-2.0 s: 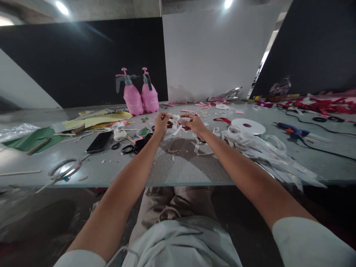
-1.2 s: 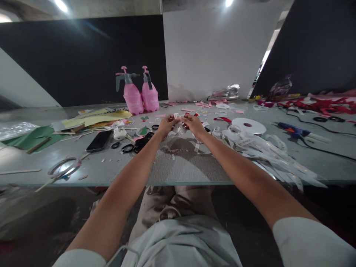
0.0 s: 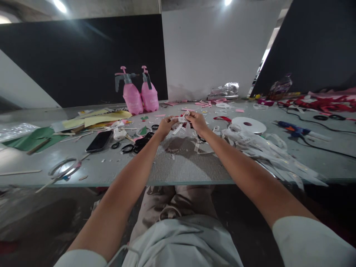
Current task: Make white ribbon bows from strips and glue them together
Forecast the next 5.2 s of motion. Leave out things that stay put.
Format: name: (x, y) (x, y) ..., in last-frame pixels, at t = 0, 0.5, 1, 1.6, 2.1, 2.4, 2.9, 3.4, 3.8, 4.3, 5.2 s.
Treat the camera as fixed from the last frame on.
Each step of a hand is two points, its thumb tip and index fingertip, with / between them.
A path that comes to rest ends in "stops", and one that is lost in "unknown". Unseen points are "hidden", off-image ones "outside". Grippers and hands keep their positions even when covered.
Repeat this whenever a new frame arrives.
left hand: (179, 118)/(178, 121) (176, 117)/(176, 120) (178, 125)/(178, 120) (179, 126)/(180, 122) (178, 124)/(179, 122) (177, 125)/(179, 121) (180, 126)/(181, 121) (176, 124)/(178, 121) (179, 123)/(180, 124) (180, 119)/(177, 121) (178, 116)/(175, 119)

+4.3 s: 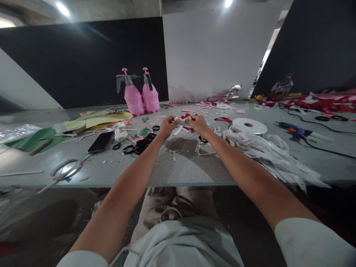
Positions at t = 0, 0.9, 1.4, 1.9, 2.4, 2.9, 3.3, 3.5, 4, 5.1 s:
white ribbon bow: (181, 122) (179, 123) (177, 122) (177, 122) (178, 123) (177, 121) (178, 122) (178, 122) (177, 121) (174, 118)
left hand: (181, 120)/(178, 122) (179, 117)/(175, 120) (176, 114)/(173, 118) (174, 111)/(172, 123) (180, 117)/(177, 121) (186, 122)/(181, 126) (179, 116)/(177, 122) (178, 116)/(174, 120) (180, 117)/(177, 125) (175, 114)/(172, 117)
right hand: (185, 121)/(184, 123) (183, 121)/(184, 124) (181, 117)/(182, 124) (177, 122)/(180, 124) (181, 117)/(184, 120) (183, 115)/(184, 114) (181, 118)/(183, 120) (182, 116)/(182, 117) (180, 119)/(183, 115) (179, 120)/(178, 117)

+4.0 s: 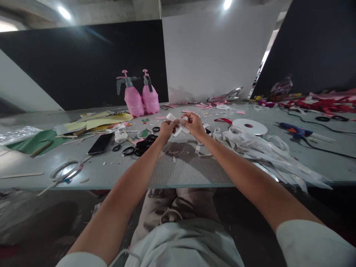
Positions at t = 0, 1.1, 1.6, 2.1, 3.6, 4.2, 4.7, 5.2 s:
white ribbon bow: (177, 122) (174, 120) (174, 120) (174, 120) (180, 119) (182, 117) (180, 117) (185, 102)
left hand: (180, 118)/(177, 127) (175, 115)/(172, 118) (176, 116)/(173, 117) (177, 115)/(173, 118) (177, 114)/(175, 119) (180, 118)/(178, 118) (179, 116)/(177, 115) (183, 110)/(182, 101)
right hand: (180, 121)/(183, 117) (179, 121)/(178, 118) (176, 123)/(176, 118) (176, 124)/(175, 116) (181, 118)/(180, 116) (181, 118)/(180, 116) (178, 118)/(178, 116) (184, 104)/(181, 97)

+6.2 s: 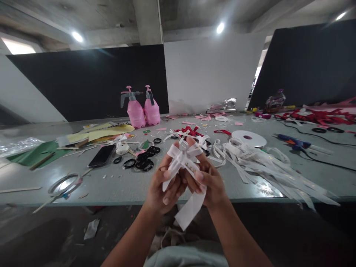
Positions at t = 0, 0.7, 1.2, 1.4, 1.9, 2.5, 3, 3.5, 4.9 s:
white ribbon bow: (183, 159) (182, 160) (183, 164) (183, 161) (185, 165) (180, 161) (183, 163) (183, 154) (192, 155)
left hand: (173, 169)/(182, 145) (189, 183)/(184, 147) (172, 172)/(177, 151) (170, 172)/(177, 159) (176, 182)/(182, 155) (176, 163)/(176, 154) (184, 163)/(181, 158) (180, 158)/(181, 153) (188, 156)/(185, 160)
right hand: (194, 171)/(180, 141) (186, 166)/(171, 152) (195, 170)/(174, 150) (196, 167)/(175, 152) (193, 173)/(174, 152) (183, 173)/(173, 155) (187, 165)/(176, 153) (186, 155)/(188, 159) (196, 154)/(199, 159)

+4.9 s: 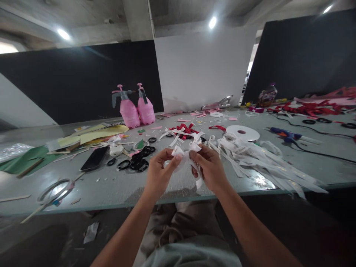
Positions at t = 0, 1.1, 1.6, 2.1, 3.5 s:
white ribbon bow: (186, 153) (181, 137) (180, 139) (183, 133) (179, 138)
blue hot glue gun: (286, 135) (273, 130) hidden hidden (194, 124)
left hand: (181, 154)/(179, 158) (183, 135)/(178, 137) (183, 136)/(178, 138) (182, 128)/(180, 132) (178, 132)/(176, 138)
right hand: (189, 151)/(193, 156) (268, 132)/(277, 131) unknown

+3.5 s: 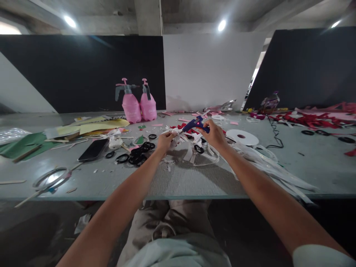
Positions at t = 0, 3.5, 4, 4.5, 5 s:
white ribbon bow: (180, 136) hidden (173, 137) (169, 134) (170, 133)
blue hot glue gun: (196, 125) (258, 137) stops
black hair tie: (152, 136) (148, 119) (174, 125) (173, 136) (172, 137)
left hand: (178, 131)/(177, 136) (169, 129)/(167, 134) (166, 129)/(164, 133) (167, 129)/(165, 133) (171, 133)/(168, 131)
right hand: (199, 129)/(204, 127) (155, 124)/(152, 121) (176, 127)/(173, 126) (174, 134)/(174, 133) (173, 135)/(172, 134)

